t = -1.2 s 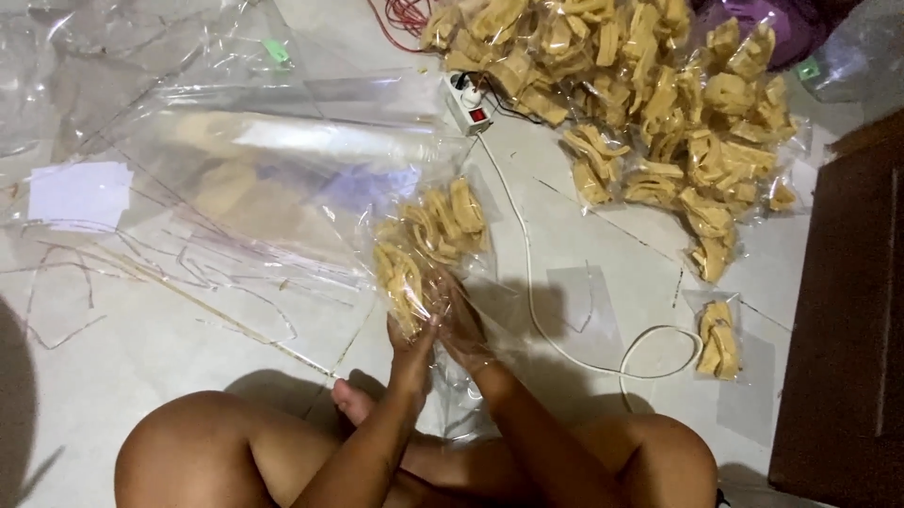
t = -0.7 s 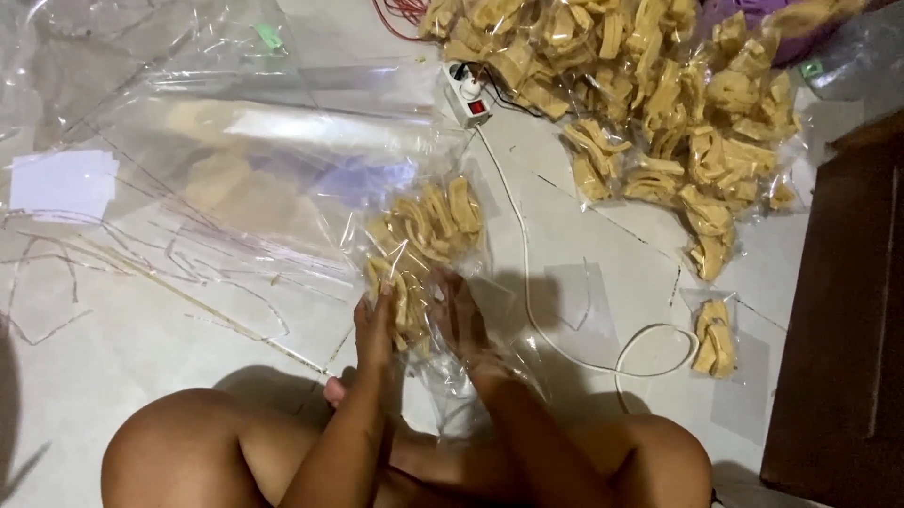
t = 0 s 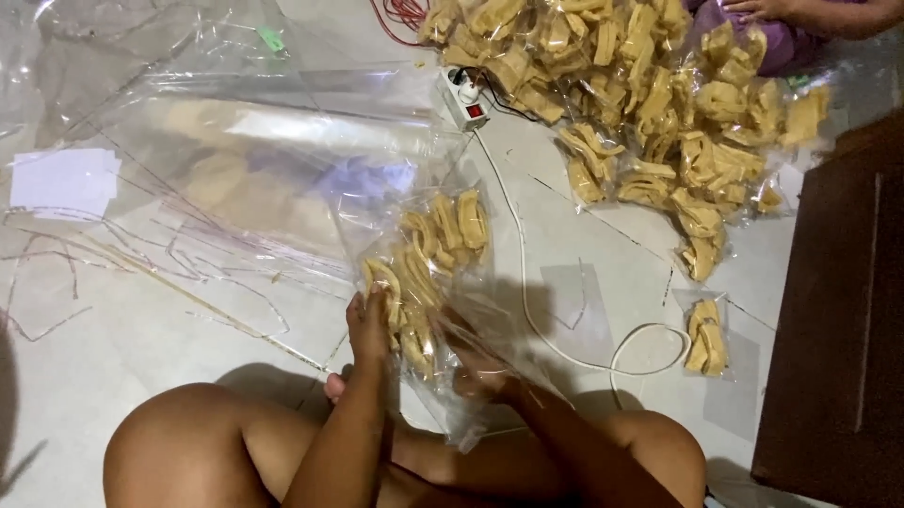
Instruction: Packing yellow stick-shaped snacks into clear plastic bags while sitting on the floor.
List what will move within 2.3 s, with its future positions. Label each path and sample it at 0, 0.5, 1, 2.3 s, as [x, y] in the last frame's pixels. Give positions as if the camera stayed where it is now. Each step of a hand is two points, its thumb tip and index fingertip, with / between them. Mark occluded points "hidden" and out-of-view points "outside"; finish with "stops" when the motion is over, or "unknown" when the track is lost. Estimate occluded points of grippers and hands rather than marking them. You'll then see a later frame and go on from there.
large clear plastic bag with snack packets: [435, 303] [433, 292] [430, 287] [422, 277]
small clear packet of yellow snack sticks: [400, 310] [389, 270] [389, 263] [371, 264]
left hand: [376, 282]/[357, 292] [381, 279]/[368, 293] [381, 286]/[368, 279] [416, 294]/[402, 263]
right hand: [458, 358]/[441, 319] [418, 297]/[432, 280] [436, 313]/[433, 295] [456, 290]/[455, 281]

